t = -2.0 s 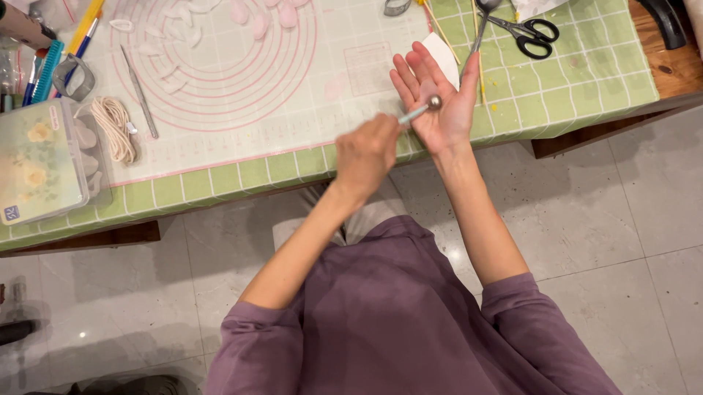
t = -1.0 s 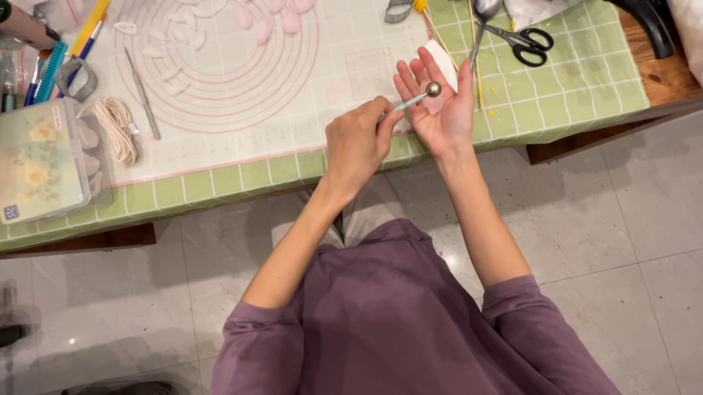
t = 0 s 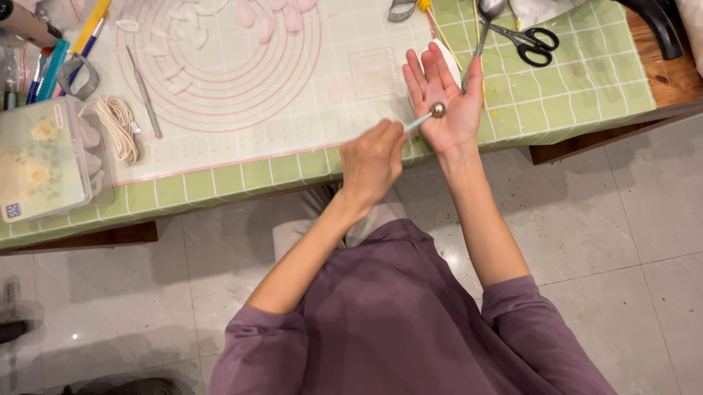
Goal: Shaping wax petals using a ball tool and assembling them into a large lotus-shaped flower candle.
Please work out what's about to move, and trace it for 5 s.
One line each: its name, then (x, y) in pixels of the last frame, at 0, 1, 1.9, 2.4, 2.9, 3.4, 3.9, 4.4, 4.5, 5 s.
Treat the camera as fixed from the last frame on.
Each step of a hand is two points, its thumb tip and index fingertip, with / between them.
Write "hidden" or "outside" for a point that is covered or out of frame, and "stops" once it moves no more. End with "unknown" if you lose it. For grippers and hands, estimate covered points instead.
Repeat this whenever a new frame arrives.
ball tool with mint handle and steel ball ends: (412, 125) (405, 110) (355, 57) (371, 89) (368, 96) (365, 105) stops
pink wax petal: (436, 98) (434, 104) (437, 95) (437, 98) (423, 105) (398, 106) (405, 122) stops
left hand: (403, 135)/(398, 138) (399, 117)/(394, 120) (353, 63)/(345, 71) (366, 100)/(369, 78) (419, 93)/(409, 93) (383, 97)/(389, 82) (392, 114)/(393, 105) (392, 108)/(397, 103) stops
right hand: (481, 56)/(434, 45) (488, 58)/(416, 47) (485, 56)/(432, 38) (484, 56)/(431, 35) (462, 57)/(411, 36) (406, 106)/(391, 105) (410, 118)/(396, 122) (414, 117)/(399, 117) stops

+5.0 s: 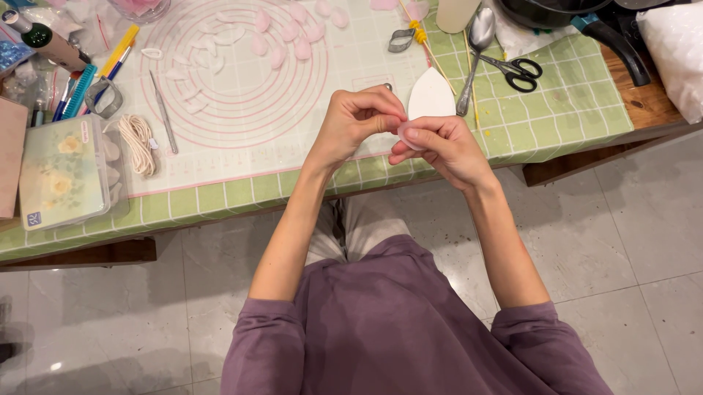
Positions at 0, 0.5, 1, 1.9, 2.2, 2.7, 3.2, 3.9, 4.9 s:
pink wax petal: (409, 134) (413, 113) (420, 110) (399, 112) (274, 66) hidden hidden hidden hidden
pink wax petal: (344, 115) (344, 115) (344, 115) (344, 115) (344, 115) (344, 115) (348, 110) (355, 104) (438, 127)
white petal-shaped silicone veiner mold: (432, 101) (432, 101) (432, 101) (432, 101) (432, 101) (432, 101) (432, 101) (441, 97) (473, 81)
left hand: (396, 122)/(401, 117) (394, 108)/(398, 102) (412, 112)/(401, 113) (391, 111)/(383, 116) (264, 70)/(260, 73) (289, 77)/(289, 68) (346, 105)/(353, 99) (359, 92)/(351, 87) (434, 111)/(435, 109)
right hand: (413, 131)/(399, 132) (417, 111)/(409, 92) (427, 103)/(419, 93) (410, 114)/(406, 106) (441, 102)/(440, 91) (441, 108)/(441, 99) (465, 112)/(463, 104) (441, 142)/(437, 125) (472, 99)/(464, 88)

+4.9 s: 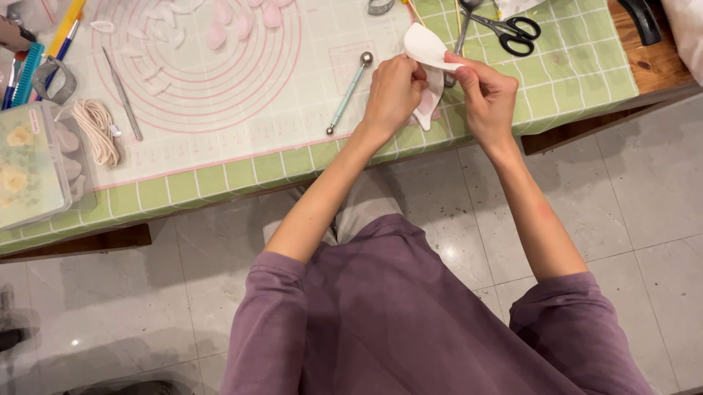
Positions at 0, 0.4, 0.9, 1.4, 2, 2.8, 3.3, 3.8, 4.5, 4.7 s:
white petal-shaped silicone veiner mold: (429, 60) (426, 62) (420, 70) (419, 70) (415, 66) (396, 55) (397, 47) (401, 44) (409, 41) (408, 41)
left hand: (420, 81)/(421, 79) (408, 71)/(408, 66) (407, 82)/(399, 70) (406, 92)/(403, 81) (405, 104)/(414, 91) (421, 122)/(424, 103) (428, 112)/(433, 92) (428, 98)/(431, 86) (418, 87)/(419, 81) (418, 85)/(415, 80)
right hand: (458, 67)/(450, 54) (453, 73)/(447, 62) (437, 112)/(431, 94) (427, 131)/(429, 101) (426, 132)/(432, 108) (437, 110)/(433, 98) (439, 120)/(440, 92) (434, 102)/(432, 86) (442, 88)/(435, 79) (434, 102)/(435, 78)

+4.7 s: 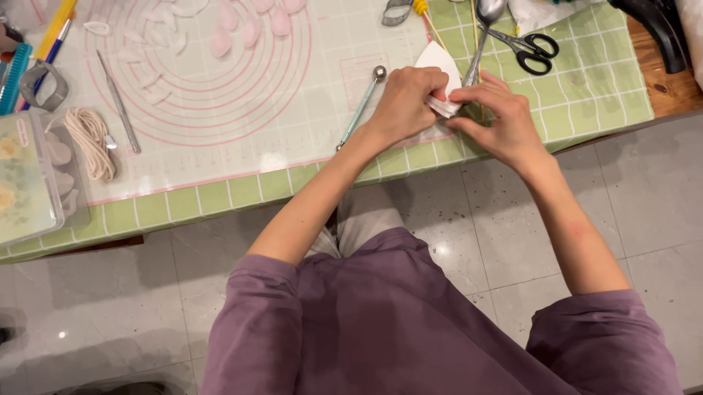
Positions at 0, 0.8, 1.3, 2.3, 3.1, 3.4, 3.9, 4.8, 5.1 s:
left hand: (434, 102)/(432, 97) (444, 102)/(449, 95) (462, 109)/(451, 95) (421, 101)/(431, 93) (445, 102)/(443, 86) (437, 103)/(441, 85) (444, 99)/(444, 83) (432, 91)/(440, 81) (440, 94)/(440, 81)
right hand: (451, 122)/(454, 97) (457, 102)/(448, 90) (458, 100)/(451, 89) (461, 97)/(451, 84) (464, 91)/(454, 81) (465, 87)/(455, 81) (465, 83)/(457, 75) (451, 92)/(452, 76) (453, 79)/(454, 79)

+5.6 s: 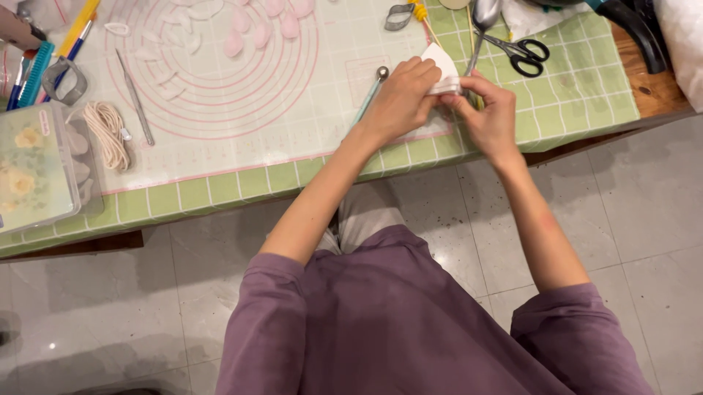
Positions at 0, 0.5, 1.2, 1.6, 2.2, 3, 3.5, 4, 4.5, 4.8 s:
ball tool with mint handle and steel ball ends: (365, 105) (365, 105) (365, 105) (365, 105) (365, 105) (392, 89) (428, 125) (419, 115) (416, 117) (424, 135)
pink wax petal: hidden hidden (441, 99) (445, 89) (464, 90) (454, 111) (450, 118) stops
white petal-shaped silicone veiner mold: (442, 70) (445, 84) (456, 79) (455, 85) (443, 81) stops
left hand: (432, 99)/(435, 85) (424, 108)/(422, 91) (437, 110)/(441, 90) (445, 88)/(442, 85) (459, 110)/(459, 103) (376, 92)/(364, 91) (416, 132)/(401, 138) (404, 123)/(397, 126) (404, 123)/(394, 134) (411, 137)/(399, 139)
right hand: (446, 94)/(447, 85) (463, 115)/(449, 116) (454, 113)/(449, 106) (454, 118)/(446, 113) (528, 79)/(456, 56) (478, 78)/(453, 46) (503, 75)/(454, 56) (497, 74)/(443, 52) (490, 75)/(433, 60) (497, 74)/(444, 51)

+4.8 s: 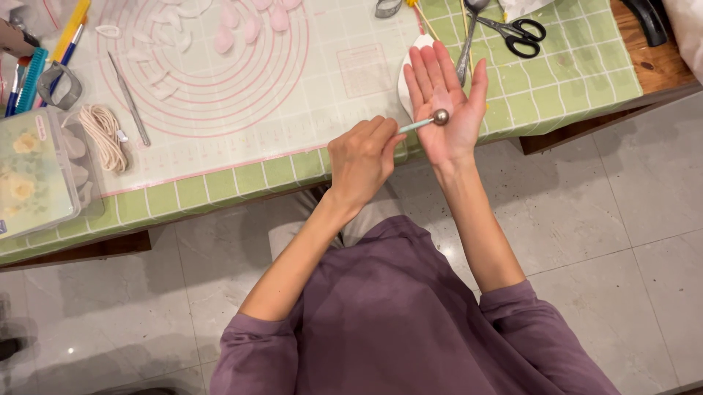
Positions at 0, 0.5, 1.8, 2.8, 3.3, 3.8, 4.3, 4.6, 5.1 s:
ball tool with mint handle and steel ball ends: (409, 127) (410, 109) (354, 112) stops
pink wax petal: (442, 108) (444, 106) (426, 96) (407, 83) (395, 85) (396, 69) (381, 69) (340, 43) (323, 36)
left hand: (402, 131)/(391, 133) (402, 117)/(394, 123) (420, 81)/(412, 80) (393, 71)/(399, 63) (378, 71)/(383, 68) (392, 72)/(389, 71) (376, 68)/(369, 75) (332, 41)/(324, 45) (395, 49)/(386, 41)
right hand: (489, 61)/(435, 40) (502, 62)/(431, 38) (457, 47)/(409, 32) (418, 83)/(400, 85) (405, 86)/(388, 86) (406, 66)/(403, 55) (393, 67)/(392, 63) (429, 63)/(427, 55) (475, 103)/(470, 94)

